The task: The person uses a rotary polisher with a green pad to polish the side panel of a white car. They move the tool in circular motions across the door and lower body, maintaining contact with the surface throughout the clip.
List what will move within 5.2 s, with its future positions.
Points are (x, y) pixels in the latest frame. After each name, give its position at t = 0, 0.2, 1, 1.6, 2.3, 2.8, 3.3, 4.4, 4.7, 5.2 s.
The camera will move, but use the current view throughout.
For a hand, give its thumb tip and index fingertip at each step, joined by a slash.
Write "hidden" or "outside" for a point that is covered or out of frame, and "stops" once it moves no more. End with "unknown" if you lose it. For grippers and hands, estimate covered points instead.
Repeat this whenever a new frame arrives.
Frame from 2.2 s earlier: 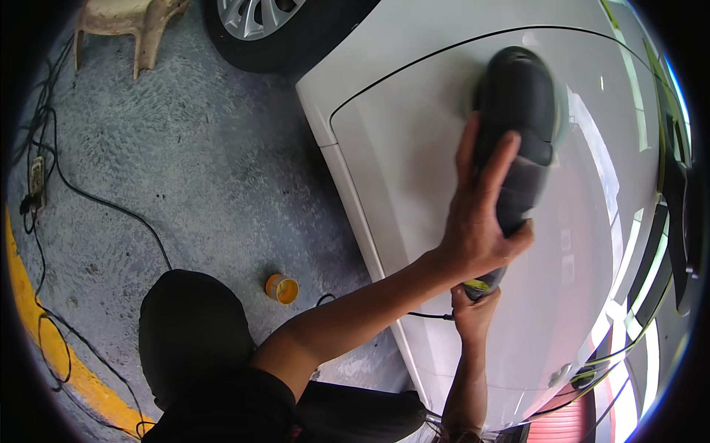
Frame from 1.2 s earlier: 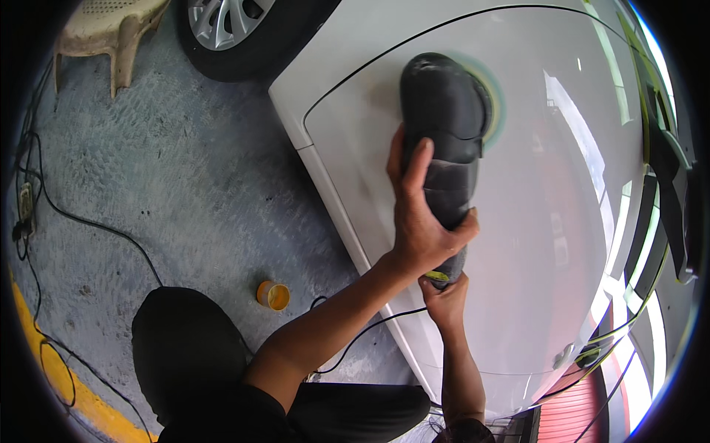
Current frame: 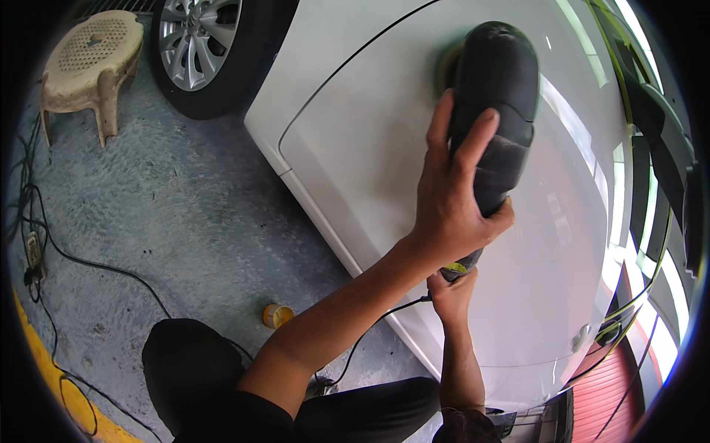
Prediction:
black rotary polisher with green pad: (494, 131) (429, 142) (571, 183) (385, 169) (493, 213) (475, 225) (505, 176) (538, 351) (531, 373) (529, 365)
left hand: (496, 190)/(487, 110) (451, 194)/(395, 129) (552, 242)/(595, 184) (428, 205)/(342, 161) (492, 273)/(495, 226) (492, 279)/(488, 235) (520, 267)/(502, 210) (517, 385)/(528, 357) (507, 394)/(521, 367) (503, 388)/(518, 358)
right hand: (427, 265)/(432, 264) (416, 274)/(423, 265) (462, 275)/(467, 273) (425, 288)/(435, 269) (428, 312)/(434, 306) (421, 325)/(429, 314) (419, 297)/(434, 280) (480, 390)/(485, 380) (477, 395)/(481, 387) (473, 387)/(479, 380)

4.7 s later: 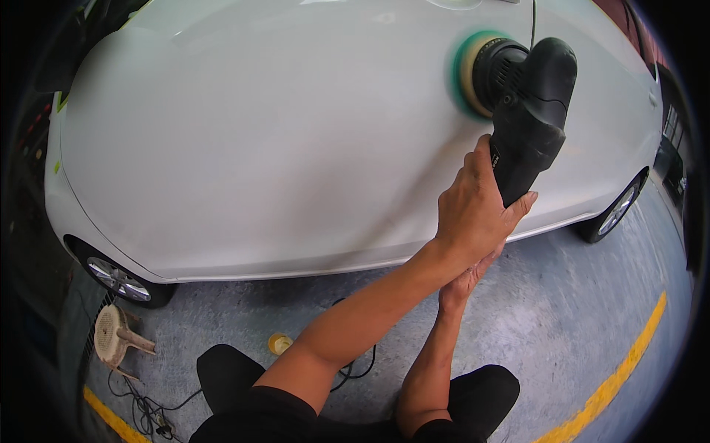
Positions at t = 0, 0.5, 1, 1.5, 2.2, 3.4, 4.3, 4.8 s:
black rotary polisher with green pad: (526, 116) (483, 119) (399, 110) (256, 140) (145, 191) (502, 144) (290, 156) (203, 193)
left hand: (531, 197)/(484, 138) (489, 206)/(437, 145) (415, 209)/(355, 153) (285, 216)/(254, 182) (164, 215)/(169, 200) (495, 221)/(460, 164) (290, 232)/(206, 196) (228, 243)/(162, 223)
right hand: (476, 256)/(502, 224) (431, 260)/(464, 228) (375, 278)/(419, 237) (286, 281)/(324, 243) (216, 274)/(210, 233) (441, 268)/(468, 241) (294, 288)/(318, 256) (244, 291)/(263, 259)

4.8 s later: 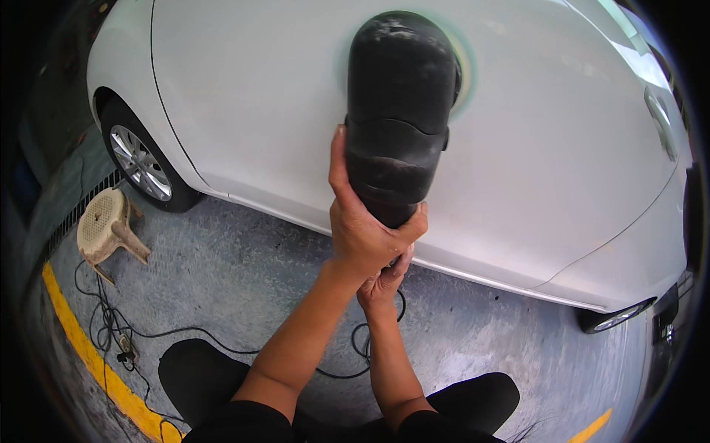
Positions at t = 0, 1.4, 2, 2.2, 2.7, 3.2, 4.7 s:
black rotary polisher with green pad: (397, 127) (532, 192) (431, 151) (395, 141) (320, 124) (311, 119) (287, 117)
left hand: (416, 208)/(334, 130) (490, 255)/(499, 186) (432, 224)/(373, 152) (414, 215)/(341, 143) (358, 191)/(265, 132) (356, 181)/(261, 132) (332, 169)/(240, 130)
right hand: (364, 261)/(413, 236) (409, 279)/(440, 254) (370, 263)/(409, 236) (355, 266)/(400, 241) (324, 254)/(357, 224) (337, 252)/(367, 220) (324, 244)/(350, 209)

